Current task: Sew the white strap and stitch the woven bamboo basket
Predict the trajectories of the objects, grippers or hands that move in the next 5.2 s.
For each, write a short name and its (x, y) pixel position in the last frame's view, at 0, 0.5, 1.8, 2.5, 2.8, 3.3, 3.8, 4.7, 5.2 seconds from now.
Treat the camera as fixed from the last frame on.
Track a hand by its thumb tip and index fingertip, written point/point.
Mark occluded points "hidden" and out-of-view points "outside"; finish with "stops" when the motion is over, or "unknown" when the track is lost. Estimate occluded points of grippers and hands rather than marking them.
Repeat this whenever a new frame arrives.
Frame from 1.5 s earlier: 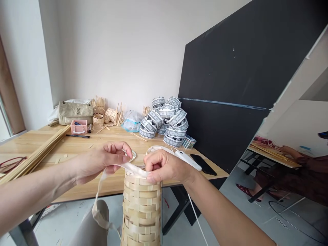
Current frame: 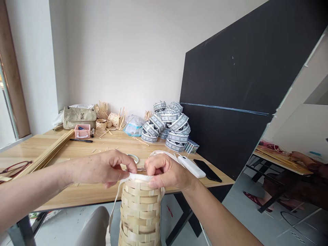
woven bamboo basket: (140, 212) (126, 180) (127, 180) (125, 180) (124, 179) (125, 178) (123, 179) stops
white fabric strap: (111, 222) (156, 201) (151, 201) (153, 204) (152, 206) (151, 201) (150, 205) stops
left hand: (132, 176)/(133, 183) (130, 154)/(120, 164) (133, 166)/(129, 173) (131, 168)/(128, 167) (129, 164)/(127, 165) (130, 160)/(129, 162) (130, 169)/(130, 163) (127, 163)/(125, 168) (117, 161)/(124, 163)
right hand: (147, 188)/(155, 185) (131, 166)/(143, 169) (135, 172)/(135, 173) (134, 167)/(137, 170) (132, 163)/(136, 166) (133, 160)/(139, 165) (135, 164)/(138, 170) (127, 168)/(130, 173) (131, 168)/(135, 173)

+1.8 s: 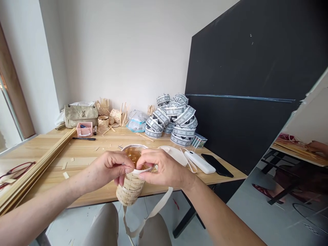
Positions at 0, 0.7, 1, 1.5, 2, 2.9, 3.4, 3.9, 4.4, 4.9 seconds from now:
woven bamboo basket: (131, 183) (129, 182) (128, 182) (129, 181) (127, 182) stops
white fabric strap: (159, 206) (162, 210) (161, 212) (160, 206) (158, 211) (156, 213) (157, 210) (157, 210) (157, 213) (158, 215)
left hand: (137, 168)/(133, 175) (135, 169)/(132, 168) (133, 165)/(130, 165) (133, 160)/(133, 162) (133, 170)/(134, 164) (131, 165)/(129, 169) (119, 162)/(127, 163) (115, 160)/(123, 168) (131, 166)/(131, 169) (132, 168)/(126, 170)
right hand: (139, 174)/(140, 175) (139, 168)/(141, 171) (136, 163)/(141, 167) (137, 160)/(143, 166) (140, 164)/(143, 172) (131, 169)/(134, 174) (135, 168)/(140, 175) (134, 168)/(140, 174) (133, 169)/(138, 176) (134, 170)/(136, 172)

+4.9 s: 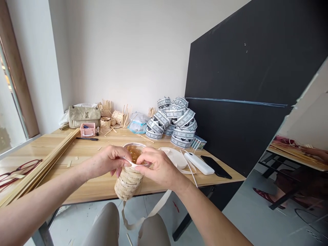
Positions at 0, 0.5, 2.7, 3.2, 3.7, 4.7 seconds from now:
woven bamboo basket: (129, 178) (129, 177) (132, 166) (132, 181) (129, 185) (128, 162)
left hand: (136, 164)/(130, 167) (136, 165)/(131, 167) (117, 189)/(129, 190) (132, 182)/(135, 194) (132, 182)/(131, 194) (127, 165)/(136, 173)
right hand: (137, 166)/(140, 168) (136, 166)/(143, 173) (150, 180)/(148, 189) (145, 170)/(144, 181) (143, 172)/(141, 186) (138, 169)/(134, 162)

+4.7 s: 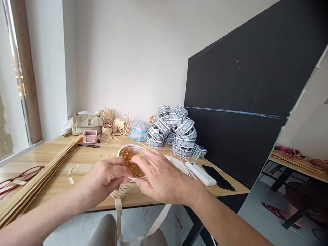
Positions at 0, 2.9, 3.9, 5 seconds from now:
woven bamboo basket: (129, 171) (125, 177) (125, 176) (119, 170)
white fabric strap: (160, 219) (165, 188) (169, 196) (169, 204)
left hand: (128, 174)/(137, 182) (108, 174)/(108, 175) (114, 180)/(114, 183) (117, 195)/(126, 192)

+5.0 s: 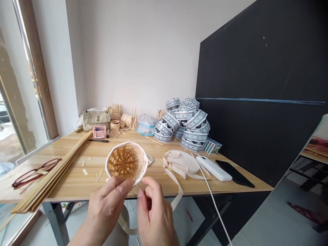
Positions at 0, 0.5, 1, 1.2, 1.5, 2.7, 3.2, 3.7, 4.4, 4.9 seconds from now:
woven bamboo basket: (127, 163) (136, 167) (137, 168) (135, 166) (137, 165) (123, 182) (122, 181) (137, 169) (130, 168) (131, 167)
white fabric strap: (178, 197) (177, 199) (179, 192) (155, 233) (142, 240) (159, 210) (160, 212) (165, 207) (147, 223) (145, 222)
left hand: (125, 186)/(134, 183) (130, 194)/(142, 187) (131, 193)/(143, 186) (127, 190)/(141, 185) (134, 198)/(144, 193) (122, 168)/(121, 172) (125, 169)/(124, 171) (122, 186)/(126, 194) (112, 197)/(126, 195) (113, 196)/(127, 196)
right hand: (144, 190)/(139, 179) (147, 191)/(136, 183) (152, 192)/(141, 176) (161, 180)/(151, 175) (148, 179)/(146, 190) unknown

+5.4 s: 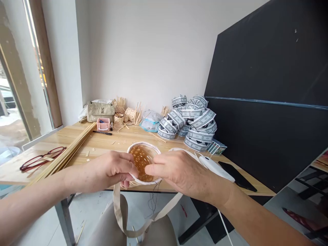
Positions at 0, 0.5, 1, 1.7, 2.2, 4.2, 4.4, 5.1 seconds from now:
woven bamboo basket: (142, 164) (141, 172) (141, 170) (136, 167) (134, 161) (131, 155) (143, 164) (145, 164)
white fabric strap: (165, 210) (167, 205) (166, 207) (169, 205) (172, 211) (178, 200) (187, 185) (189, 186)
left hand: (134, 176)/(140, 186) (138, 171)/(137, 183) (139, 170)/(140, 181) (138, 161)/(139, 168) (134, 156)/(136, 161) (121, 155)/(121, 158) (129, 159)/(127, 162) (135, 166)/(134, 167)
right hand: (159, 168)/(156, 177) (153, 164)/(150, 176) (145, 168)/(150, 179) (143, 163)/(130, 144) (138, 156)/(136, 157) unknown

